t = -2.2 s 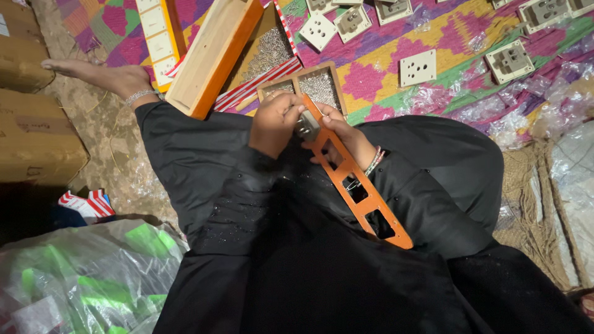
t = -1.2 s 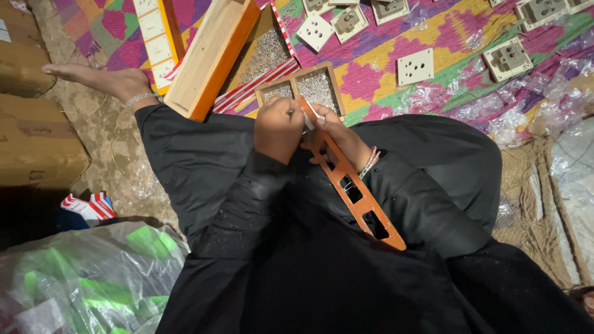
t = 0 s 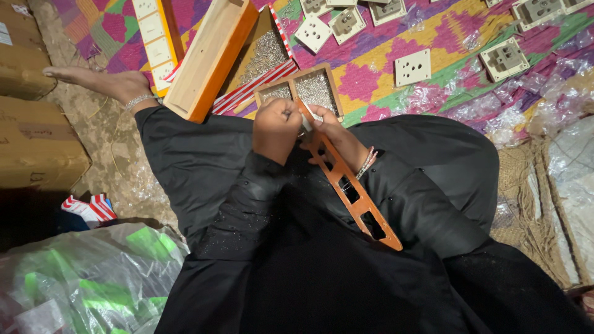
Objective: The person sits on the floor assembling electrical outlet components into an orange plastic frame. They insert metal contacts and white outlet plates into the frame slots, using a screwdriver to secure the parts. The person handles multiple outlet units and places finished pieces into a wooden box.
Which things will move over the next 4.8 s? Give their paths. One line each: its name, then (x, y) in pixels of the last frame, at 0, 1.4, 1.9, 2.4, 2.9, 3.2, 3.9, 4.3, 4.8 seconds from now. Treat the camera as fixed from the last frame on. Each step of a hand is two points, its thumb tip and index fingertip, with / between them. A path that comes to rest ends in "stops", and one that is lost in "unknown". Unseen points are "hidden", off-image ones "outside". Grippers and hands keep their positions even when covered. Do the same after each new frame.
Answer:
orange switchboard frame with white socket: (347, 177) (347, 178) (347, 178) (346, 177) (345, 175) (347, 167) (356, 153) (362, 159) (361, 168)
left hand: (296, 111)/(294, 112) (296, 112)/(296, 110) (297, 110)/(295, 109) (290, 109)/(292, 107) (285, 113)/(297, 113) (290, 104)/(289, 105) (283, 98)/(280, 102) (283, 108)/(281, 110) (288, 123)/(285, 127)
right hand: (315, 123)/(305, 110) (316, 124)/(305, 109) (315, 123)/(304, 109) (316, 122)/(304, 109) (316, 120)/(305, 108) (317, 111)/(307, 100) (309, 108)/(293, 90) (308, 116)/(294, 104) (298, 128)/(285, 116)

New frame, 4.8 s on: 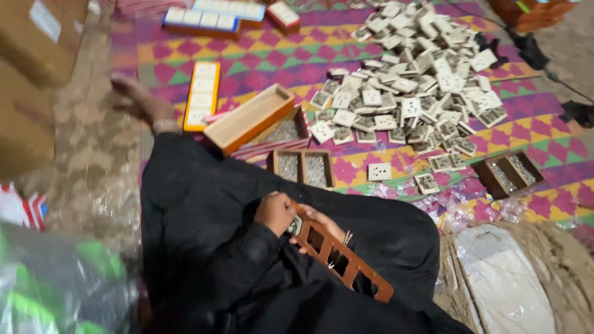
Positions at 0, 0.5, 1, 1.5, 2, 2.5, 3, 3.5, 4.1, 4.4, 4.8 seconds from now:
orange switchboard frame with white socket: (338, 252) (342, 255) (339, 255) (339, 258) (343, 247) (363, 224) (352, 233) (354, 232) (362, 228) (363, 227) (366, 223)
left hand: (291, 204)/(286, 207) (295, 211)/(291, 213) (295, 211)/(292, 211) (295, 215)/(291, 213) (285, 206)/(283, 196) (293, 242)/(284, 245) (318, 185)/(316, 181) (326, 185)/(324, 184) (313, 198)/(308, 197) (314, 202)/(311, 201) (317, 183)/(315, 184)
right hand: (306, 206)/(292, 199) (296, 216)/(280, 211) (299, 213)/(282, 207) (303, 209)/(285, 204) (328, 205)/(306, 199) (358, 182)/(334, 178) (339, 193)/(330, 182) (338, 193)/(328, 182) (360, 186)/(342, 181) (362, 188)/(340, 184) (365, 184)/(340, 179)

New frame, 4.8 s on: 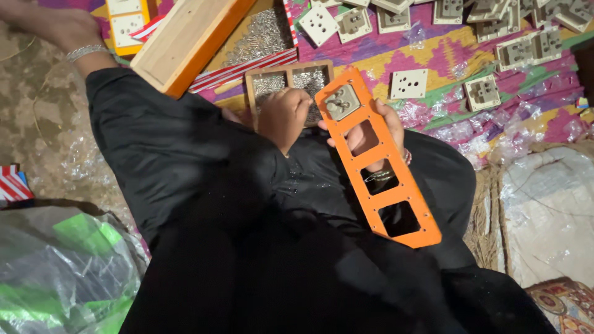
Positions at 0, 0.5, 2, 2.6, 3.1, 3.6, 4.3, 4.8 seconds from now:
left hand: (307, 100)/(305, 101) (313, 109)/(311, 107) (312, 109)/(311, 105) (312, 111)/(311, 105) (309, 112)/(312, 105) (311, 111)/(310, 106) (315, 109)/(312, 105) (302, 106)/(300, 104)
right hand: (378, 99)/(339, 93) (376, 101)/(333, 94) (374, 103)/(328, 98) (374, 104)/(326, 102) (373, 105)/(325, 104) (373, 104)/(328, 100) (375, 102)/(339, 96) (370, 100)/(332, 98)

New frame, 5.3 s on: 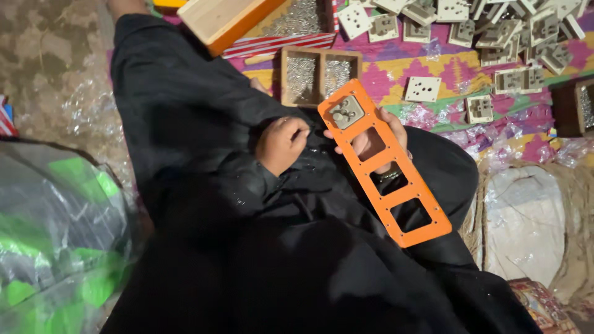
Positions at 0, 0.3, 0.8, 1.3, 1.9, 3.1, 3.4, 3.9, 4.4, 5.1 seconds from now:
orange switchboard frame with white socket: (383, 164) (375, 169) (372, 173) (374, 177) (371, 182) stops
right hand: (383, 108)/(347, 100) (373, 110)/(331, 109) (364, 114)/(323, 114) (369, 120)/(329, 115) (362, 126)/(323, 124) stops

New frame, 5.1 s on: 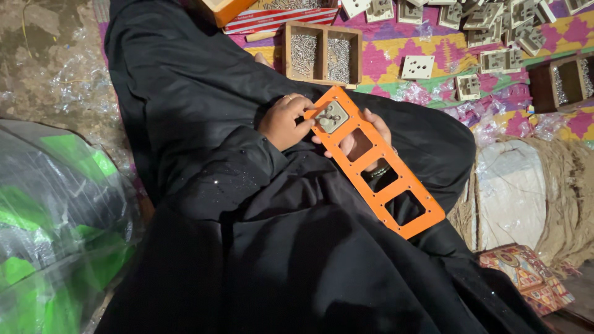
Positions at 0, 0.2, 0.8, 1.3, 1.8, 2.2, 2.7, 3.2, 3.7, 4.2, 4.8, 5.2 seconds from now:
orange switchboard frame with white socket: (374, 162) (374, 163) (350, 144) (341, 146) (339, 147) (339, 149) (346, 149) (403, 119) stops
left hand: (309, 118)/(310, 108) (307, 114)/(310, 106) (310, 113)/(310, 118) (319, 121)/(318, 122) (317, 124)/(319, 124) (316, 124)/(316, 126) (313, 114)/(313, 120) (314, 139)/(308, 133) (294, 119)/(297, 119) (306, 126)/(304, 127) (311, 67)/(309, 62) (338, 77)/(336, 78)
right hand: (366, 109)/(328, 107) (367, 109)/(328, 107) (326, 125)/(329, 68) (316, 143)/(325, 94) (319, 147)/(323, 112) (320, 146)/(323, 112) (332, 140)/(335, 108) (428, 85)/(410, 67) (428, 90)/(413, 74) (432, 90)/(412, 76) (428, 91)/(414, 76) (424, 89)/(408, 74)

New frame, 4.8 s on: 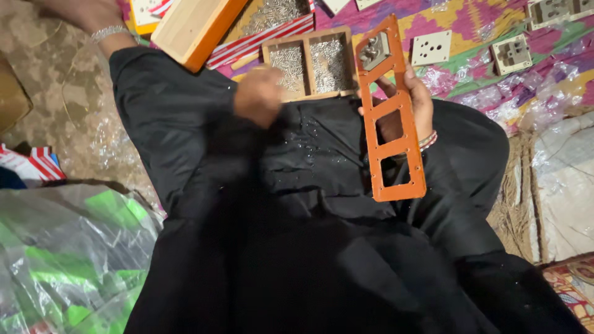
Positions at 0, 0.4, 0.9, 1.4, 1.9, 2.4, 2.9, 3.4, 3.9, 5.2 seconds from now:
orange switchboard frame with white socket: (390, 111) (387, 113) (379, 113) (374, 116) (373, 118) (372, 122) (373, 126) stops
left hand: (277, 85)/(277, 79) (327, 75)/(328, 75) (330, 77)/(331, 77) (347, 64)/(346, 59) (348, 66)/(347, 60) (345, 66)/(346, 63) (342, 72)/(340, 67) (342, 76)/(341, 70) (341, 75)/(340, 72) (340, 76)/(338, 75)
right hand: (410, 74)/(393, 58) (405, 72)/(389, 56) (393, 75)/(378, 58) (377, 79)/(362, 64) (371, 82)/(354, 66) (368, 85)/(353, 67) (369, 86)/(350, 74) (368, 85)/(348, 75) stops

